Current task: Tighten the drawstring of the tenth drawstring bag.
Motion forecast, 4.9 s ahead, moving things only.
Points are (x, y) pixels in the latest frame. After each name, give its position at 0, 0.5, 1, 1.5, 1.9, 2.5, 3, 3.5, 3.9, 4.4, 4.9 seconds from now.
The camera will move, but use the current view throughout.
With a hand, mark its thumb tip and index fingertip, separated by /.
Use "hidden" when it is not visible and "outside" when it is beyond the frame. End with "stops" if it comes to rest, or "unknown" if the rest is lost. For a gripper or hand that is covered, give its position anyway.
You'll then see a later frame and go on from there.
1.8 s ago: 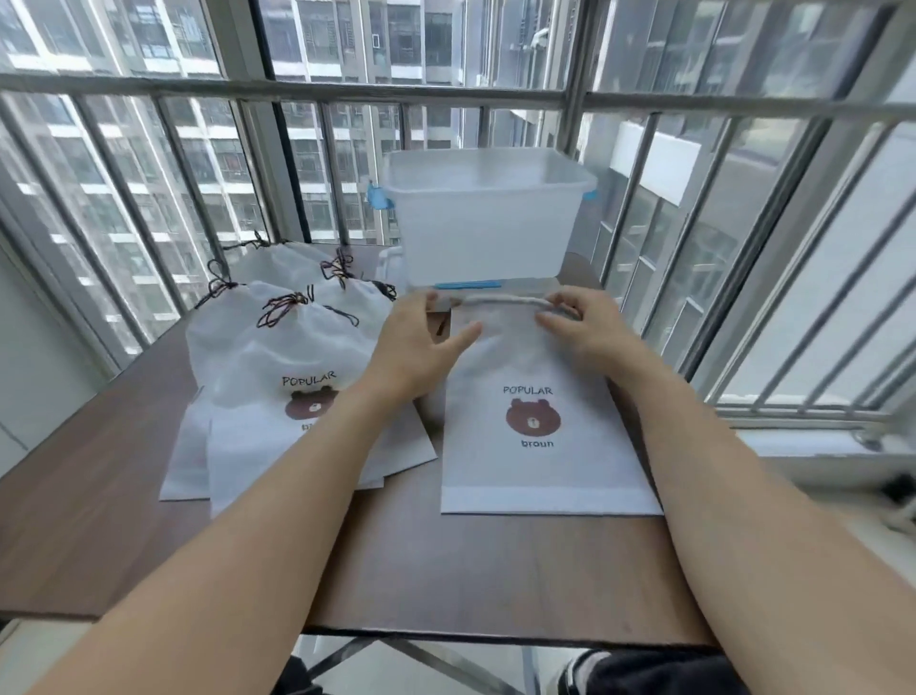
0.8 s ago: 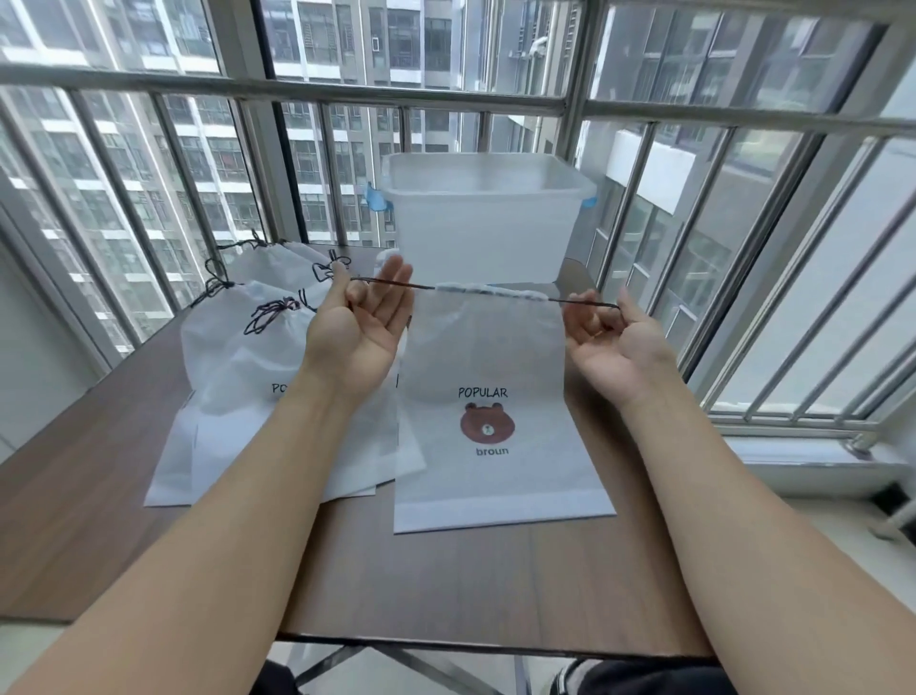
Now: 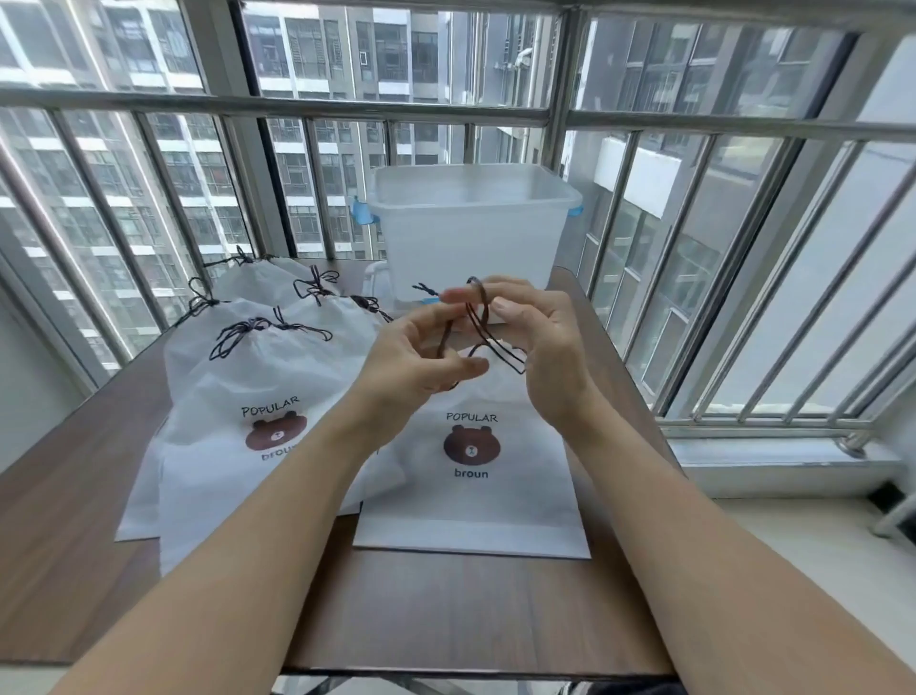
white drawstring bag with bear print: (472, 436) (470, 438) (466, 438) (474, 442) (471, 442) (471, 440) (462, 427) (446, 446) (462, 437) (456, 415) (467, 435)
left hand: (489, 367)/(484, 315) (438, 315)/(478, 327) (440, 308)/(469, 315) (439, 311)/(480, 302) (423, 311)/(461, 306) (425, 308)/(462, 301) (443, 306)/(474, 301) (443, 302)/(479, 315) (333, 292)/(346, 322) (443, 348)/(419, 360) (470, 321)/(469, 368)
right hand: (497, 303)/(455, 304) (462, 329)/(485, 310) (479, 324)/(472, 326) (490, 317)/(514, 352) (488, 304)/(507, 342) (479, 319)/(475, 343) (488, 296)/(479, 316) (489, 277)/(437, 316) (556, 315)/(549, 307) (468, 380)/(506, 382) (506, 332)/(536, 362)

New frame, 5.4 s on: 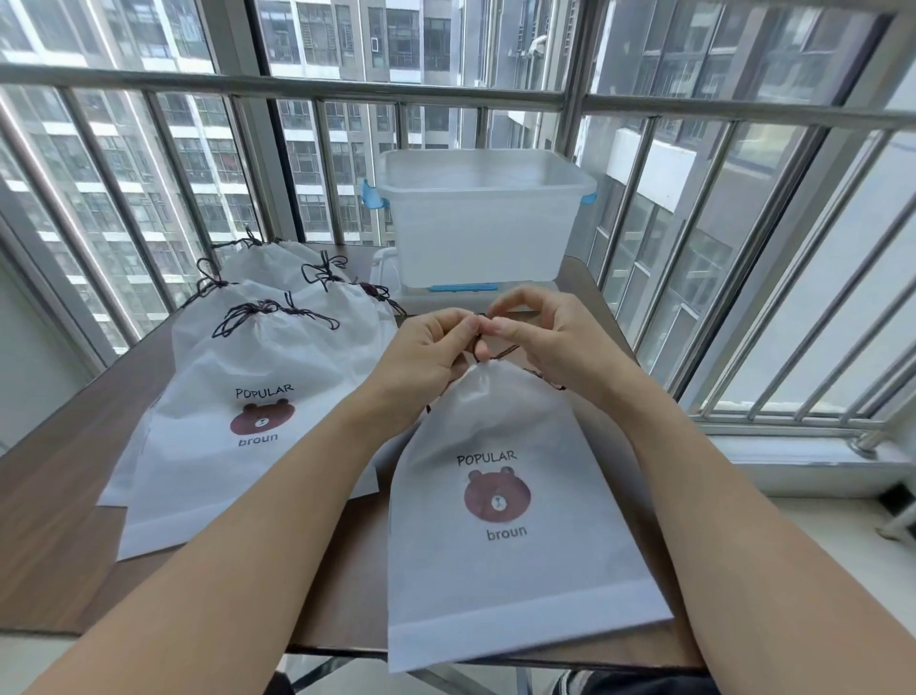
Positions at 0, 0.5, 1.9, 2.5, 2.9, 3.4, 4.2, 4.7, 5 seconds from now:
white drawstring bag with bear print: (498, 490) (512, 498) (492, 501) (502, 488) (501, 489) (490, 480) (489, 482) (475, 474) (490, 472)
left hand: (472, 318)/(496, 336) (485, 324)/(506, 350) (480, 329)/(485, 363) (449, 305)/(486, 333) (464, 333)/(490, 342) (476, 325)/(498, 332) (475, 328)/(480, 341) (471, 330)/(472, 333) (475, 327)/(483, 323)
right hand: (491, 320)/(492, 324) (498, 311)/(496, 322) (476, 316)/(471, 314) (479, 342)/(480, 346) (477, 345)/(479, 357) (496, 318)/(486, 333) (496, 325)/(494, 317) (487, 366)/(488, 356) (493, 328)/(493, 322)

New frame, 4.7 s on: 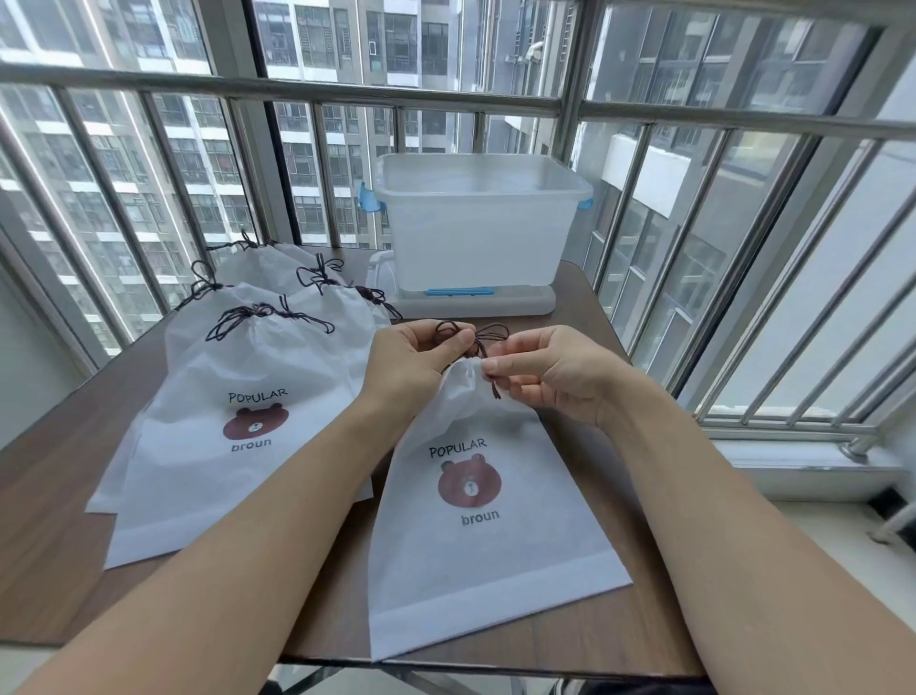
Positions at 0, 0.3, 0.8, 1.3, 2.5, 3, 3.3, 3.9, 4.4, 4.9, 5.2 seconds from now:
white drawstring bag with bear print: (471, 480) (486, 478) (475, 492) (456, 490) (466, 489) (470, 491) (477, 478) (455, 485) (485, 494) (485, 488) (506, 475)
left hand: (468, 335)/(469, 338) (472, 332)/(480, 328) (471, 332)/(476, 324) (480, 340)/(485, 334) (481, 342)/(487, 335) (464, 338)/(475, 335) (466, 331)/(477, 324) (473, 339)/(485, 333) (488, 348)/(497, 338) (482, 340)/(493, 324) (476, 337)/(483, 322)
right hand: (484, 371)/(484, 362) (490, 333)/(490, 327) (472, 341)/(472, 354) (483, 356)/(503, 349) (498, 335)/(505, 338) (470, 354)/(469, 350) (466, 347)/(471, 330) (480, 354)/(475, 354) (512, 336)/(498, 356) (505, 334)/(501, 341) (516, 312)/(510, 301)

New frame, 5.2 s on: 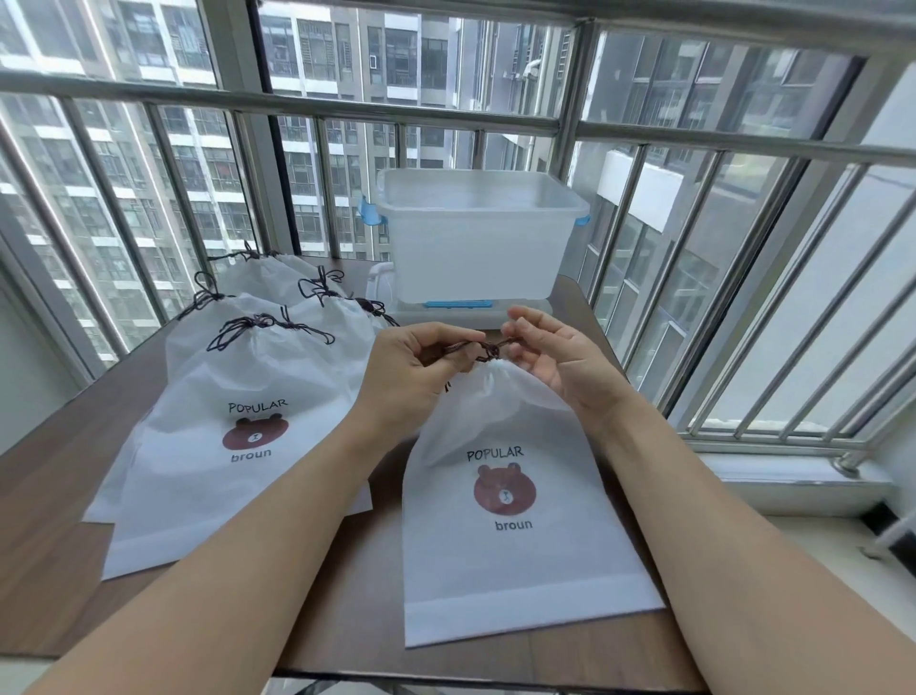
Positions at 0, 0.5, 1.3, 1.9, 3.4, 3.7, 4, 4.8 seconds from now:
white drawstring bag with bear print: (504, 487) (477, 502) (468, 506) (471, 499) (451, 492) (453, 489) (492, 481) (454, 490)
left hand: (475, 350)/(483, 336) (479, 357)/(486, 341) (479, 358)/(483, 344) (476, 349)/(483, 335) (477, 360)/(477, 358) (470, 355)/(476, 358) (469, 345)/(492, 357) (449, 337)/(448, 329)
right hand: (515, 326)/(509, 315) (482, 371)/(479, 367) (506, 338)/(494, 343) (492, 318)/(492, 331) (474, 344)/(477, 364) (481, 347)/(490, 370) stops

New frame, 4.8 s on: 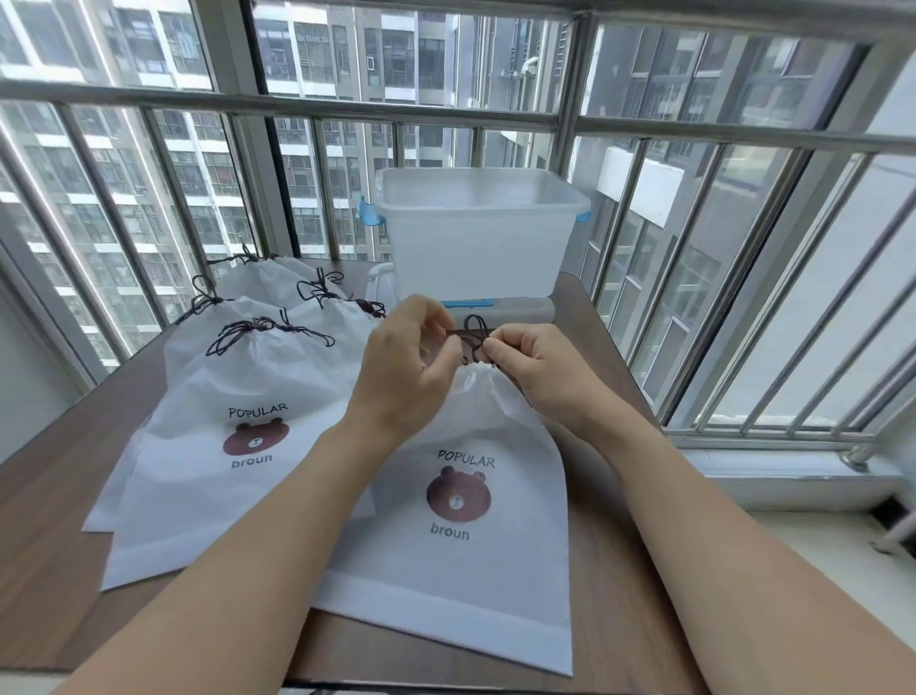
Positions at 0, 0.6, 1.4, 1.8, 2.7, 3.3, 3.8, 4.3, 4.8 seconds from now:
white drawstring bag with bear print: (458, 493) (450, 488) (473, 493) (467, 505) (464, 512) (460, 517) (461, 513) (465, 509) (470, 498)
left hand: (450, 337)/(449, 329) (476, 355)/(482, 338) (467, 341)/(480, 354) (477, 353)/(477, 345) (469, 373)/(489, 352) (490, 368)/(483, 356) (472, 371)/(480, 362) (478, 359)/(482, 355) (463, 342)/(468, 346)
right hand: (484, 341)/(488, 369) (478, 344)/(478, 368) (482, 342)/(475, 345) (495, 338)/(496, 357) (491, 363)/(506, 372) (486, 361)/(496, 371) (487, 367)/(504, 376) (496, 362)/(503, 366) (500, 353)/(506, 359)

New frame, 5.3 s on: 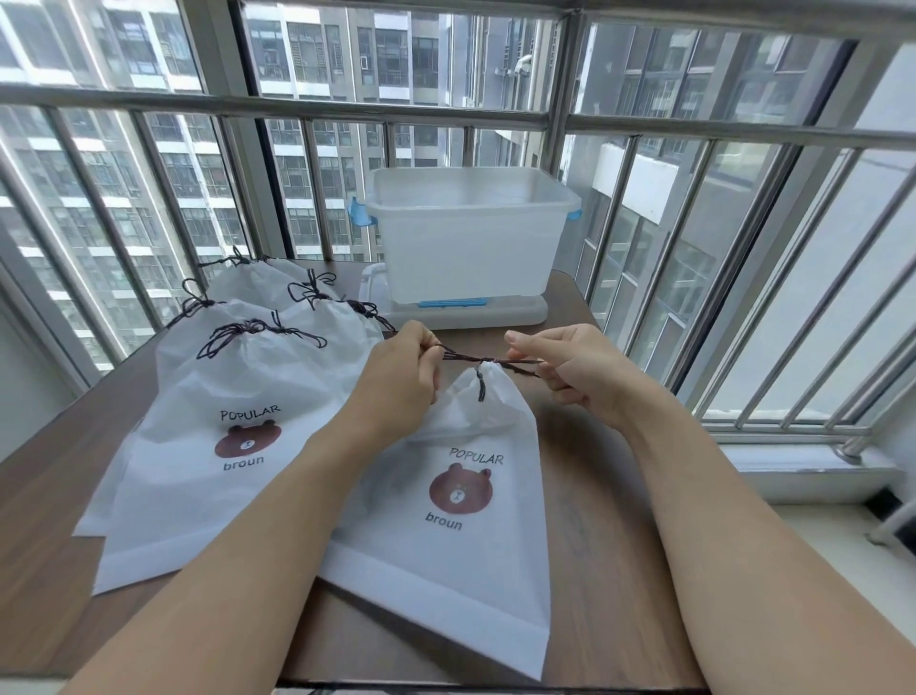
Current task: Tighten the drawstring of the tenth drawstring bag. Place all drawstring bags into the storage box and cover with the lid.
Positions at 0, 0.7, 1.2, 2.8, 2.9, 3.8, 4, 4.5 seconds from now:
white drawstring bag with bear print: (461, 489) (498, 477) (501, 438) (354, 271) (394, 210) hidden hidden hidden
stack of white drawstring bags: (240, 408) (240, 408) (240, 408) (345, 227) (390, 170) (438, 235) (440, 230) hidden
translucent plastic storage box with blue latches: (467, 234) (467, 234) (467, 234) (467, 234) (467, 234) (450, 232) stops
left hand: (431, 345)/(435, 357) (437, 341)/(442, 357) (224, 349)/(195, 314) (331, 105)/(375, 154) (339, 25)/(386, 90) (408, 227)/(385, 236) (401, 234)/(380, 237) (386, 219)/(377, 222)
right hand: (504, 333)/(511, 362) (488, 387)/(500, 374) (474, 303)/(474, 307) (349, 180)/(354, 168) (405, 137)/(403, 109) (449, 239)/(468, 238) (452, 191)/(478, 200) (379, 212)/(418, 242)

